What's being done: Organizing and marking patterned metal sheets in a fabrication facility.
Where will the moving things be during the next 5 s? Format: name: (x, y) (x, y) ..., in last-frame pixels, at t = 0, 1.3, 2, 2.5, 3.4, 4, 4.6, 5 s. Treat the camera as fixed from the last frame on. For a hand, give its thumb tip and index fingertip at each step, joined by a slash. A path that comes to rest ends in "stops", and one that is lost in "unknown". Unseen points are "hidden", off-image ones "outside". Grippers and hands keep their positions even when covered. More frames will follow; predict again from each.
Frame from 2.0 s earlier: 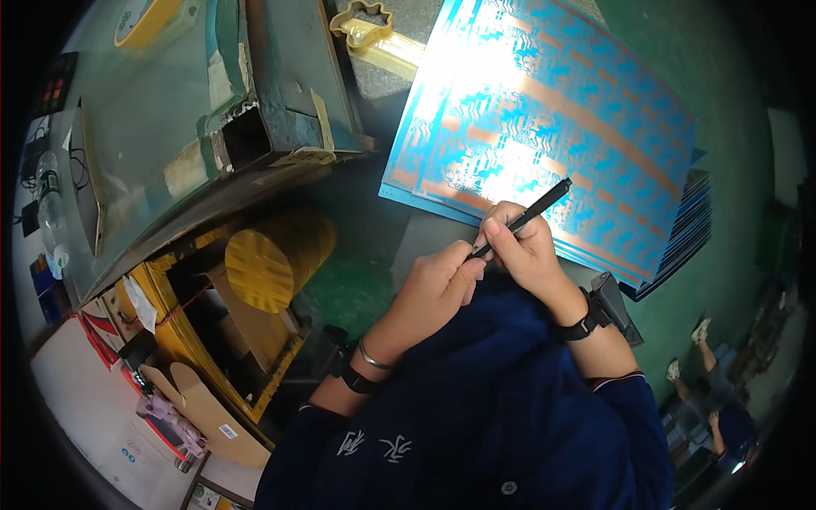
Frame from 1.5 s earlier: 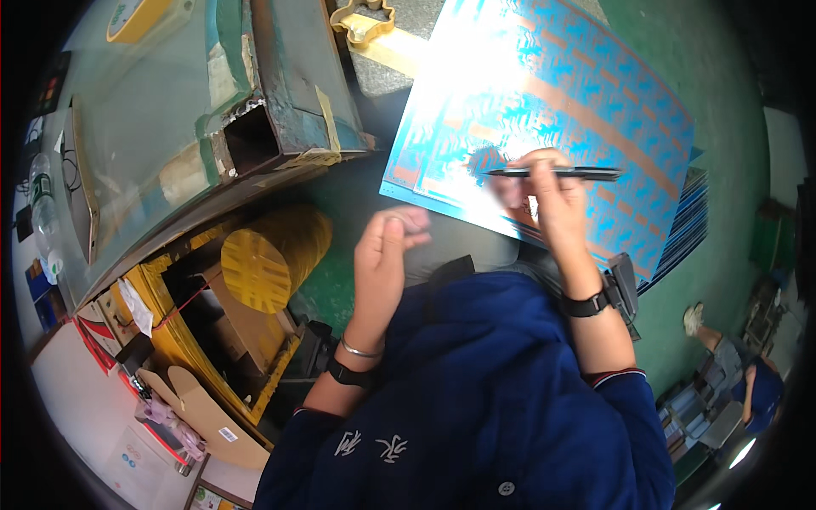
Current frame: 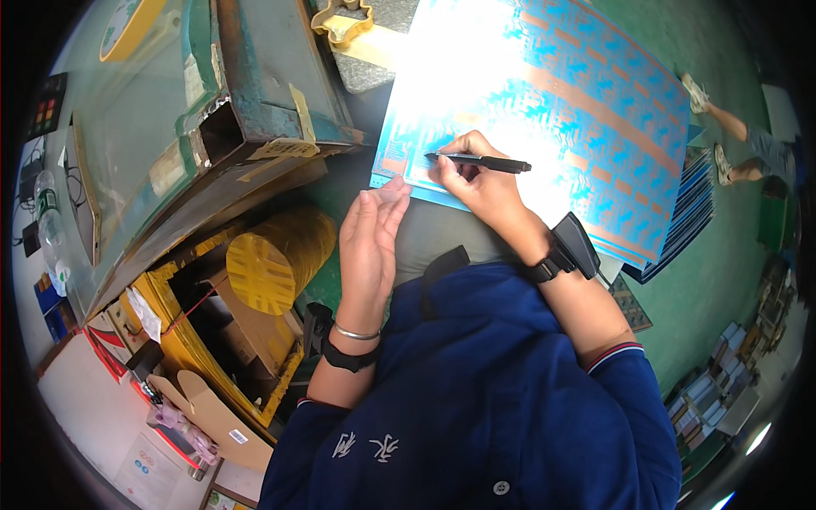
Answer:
black marker pen: (482, 161) (483, 159) (512, 164) (536, 245) (684, 301) (552, 420) (579, 426) (602, 430)
blue patterned copper sheet: (555, 102) (555, 102) (555, 102) (555, 102) (555, 102) (555, 102) (560, 112) (572, 119)
left hand: (361, 192)/(394, 194) (361, 193)/(393, 194) (389, 213)/(405, 205) (457, 253)/(474, 242) (493, 206)/(502, 187) (415, 147)/(420, 116) (385, 151)/(387, 122) (367, 131)/(361, 121)
right hand: (440, 161)/(446, 155) (444, 160)/(450, 154) (457, 174)/(458, 168) (501, 256)/(499, 245) (650, 301)/(642, 300) (581, 425)/(582, 431) (665, 207)/(650, 199) (682, 217)/(665, 203)

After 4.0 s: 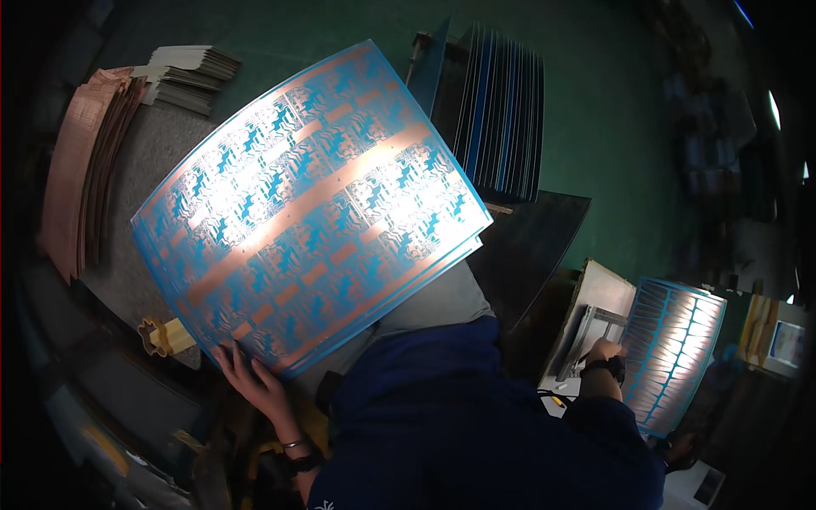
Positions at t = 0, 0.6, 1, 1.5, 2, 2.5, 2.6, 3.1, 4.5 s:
black marker pen: (581, 360) (595, 360) (605, 360) (619, 360) stops
blue patterned copper sheet: (312, 204) (310, 199) (319, 195) (315, 167) (248, 107) (328, 154) (315, 149) (293, 122) (270, 135)
left hand: (250, 360)/(233, 342) (245, 372)/(228, 359) (228, 369)/(222, 364) (208, 392)/(195, 386) (299, 371)/(263, 325) (252, 406)/(239, 364) (198, 417)/(200, 368) (274, 373)/(249, 325) (250, 388)/(207, 347)
right hand: (612, 336)/(619, 338) (462, 153)/(446, 161) (470, 162)/(447, 164) (498, 171)/(471, 163) (526, 183)/(486, 158) (508, 171)/(473, 153) (487, 170)/(458, 149) (487, 145)/(460, 124) (467, 154)/(472, 123)

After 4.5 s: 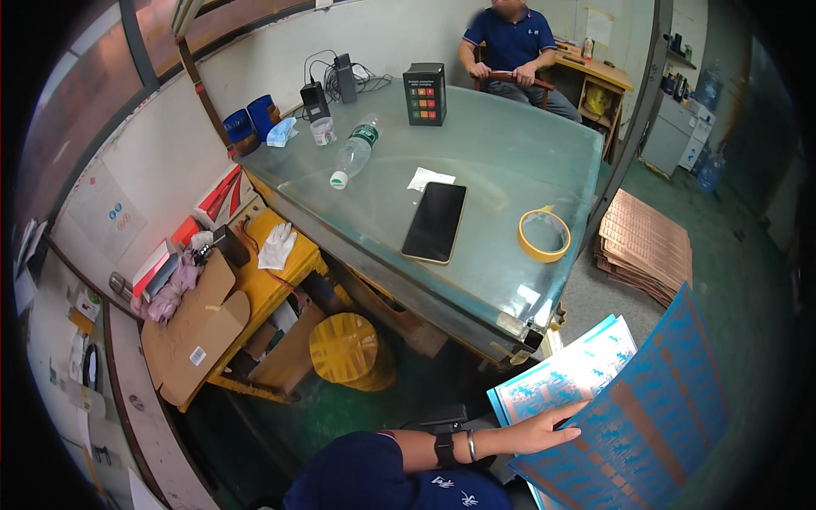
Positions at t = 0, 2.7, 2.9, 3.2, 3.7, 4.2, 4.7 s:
blue patterned copper sheet: (644, 421) (628, 425) (630, 435) (635, 441) (643, 455) (708, 494) hidden
left hand: (576, 432)/(589, 400) (547, 417)/(553, 390) (543, 410)/(553, 382) (541, 405)/(548, 377) (556, 400)/(560, 376) (578, 462)/(587, 451) (503, 403)/(519, 394)

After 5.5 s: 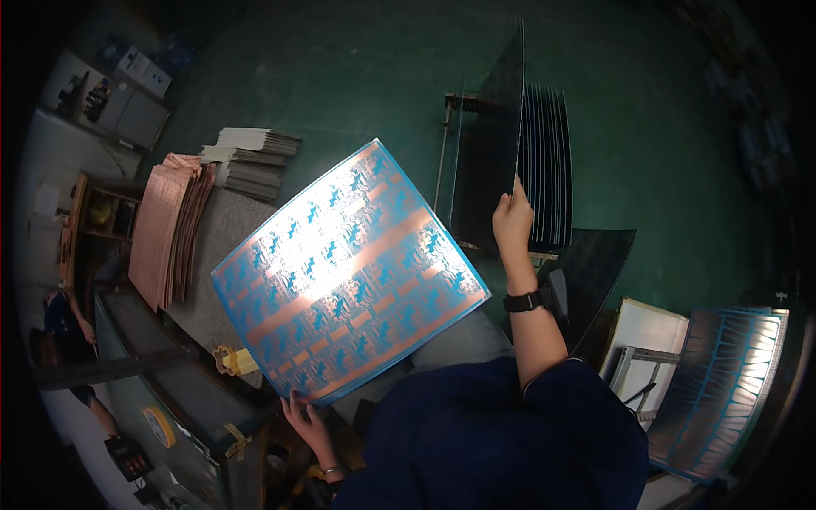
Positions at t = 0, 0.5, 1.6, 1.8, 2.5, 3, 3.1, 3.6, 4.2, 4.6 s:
blue patterned copper sheet: (347, 274) (347, 274) (318, 296) (324, 285) (327, 282) (327, 277) (332, 277) (328, 282) (324, 285) (321, 269)
left hand: (307, 407)/(292, 393) (309, 405)/(294, 392) (309, 385)/(296, 380) (308, 383)/(297, 378) (311, 383)/(298, 381) (310, 394)/(297, 392) (309, 394)/(297, 391) (304, 406)/(291, 400) (292, 409)/(289, 397) (290, 414)/(284, 399)
right hand: (505, 196)/(514, 173) (505, 169)/(513, 141) (372, 232)/(355, 206) (291, 451)/(249, 456) (432, 208)/(424, 188) (489, 212)/(487, 200) (494, 218)/(490, 207) (485, 230)/(475, 218) (479, 230)/(468, 220) (499, 225)/(485, 209)

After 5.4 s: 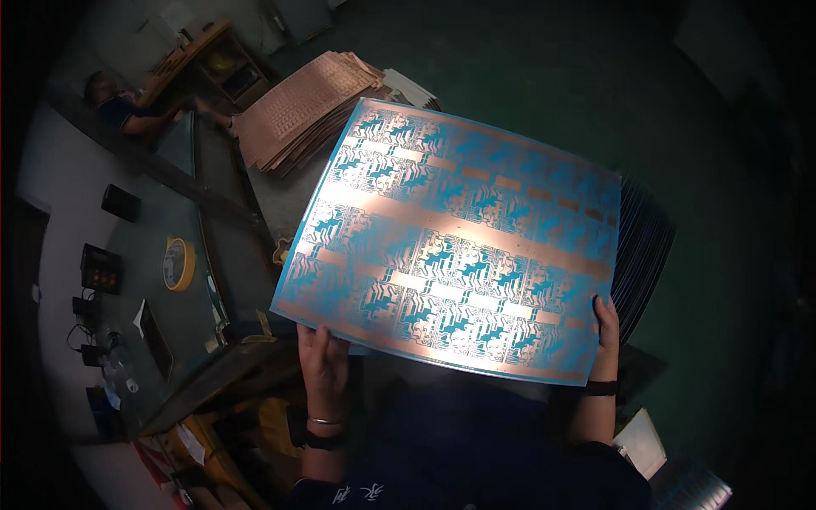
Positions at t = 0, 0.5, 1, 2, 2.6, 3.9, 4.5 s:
blue patterned copper sheet: (456, 232) (415, 192) (422, 220) (457, 218) (455, 235) (483, 222) (469, 236)
left hand: (322, 326)/(318, 297) (411, 354)/(415, 331) (355, 357)/(359, 337) (343, 318)/(337, 291) (317, 313)/(339, 291) (319, 317)/(310, 292) (299, 318)/(297, 301)
right hand: (598, 298)/(590, 279) (533, 311)/(521, 289) (591, 260)/(569, 240) (625, 268)/(619, 250) (626, 280)/(616, 262) (615, 305)/(618, 276) (634, 314)/(626, 313)

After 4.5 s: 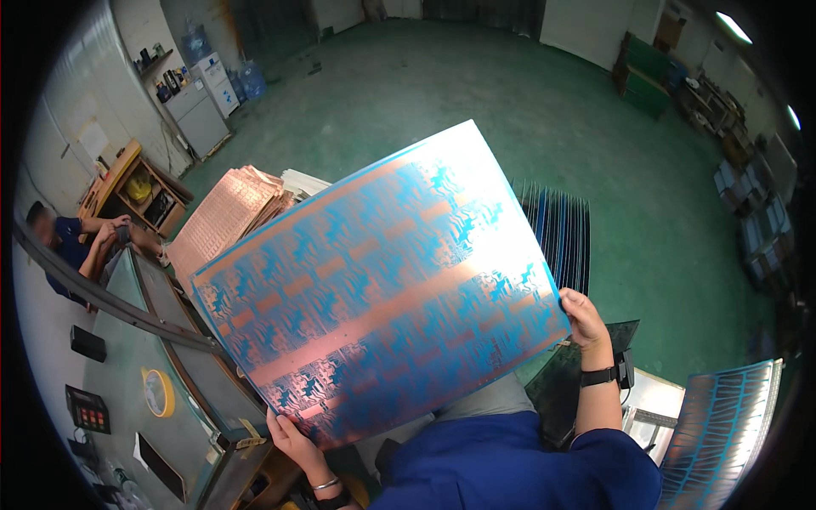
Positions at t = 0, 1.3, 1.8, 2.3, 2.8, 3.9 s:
blue patterned copper sheet: (389, 300) (421, 297) (400, 328) (387, 340) (384, 341) (379, 344)
left hand: (278, 416)/(271, 402) (323, 408)/(311, 384) (252, 374)/(241, 348) (230, 374)/(224, 356) (227, 372)/(227, 359) (224, 373)/(219, 356)
right hand: (564, 299)/(557, 302) (567, 286)/(565, 293) (561, 268)/(559, 283) (543, 265)/(543, 276) stops

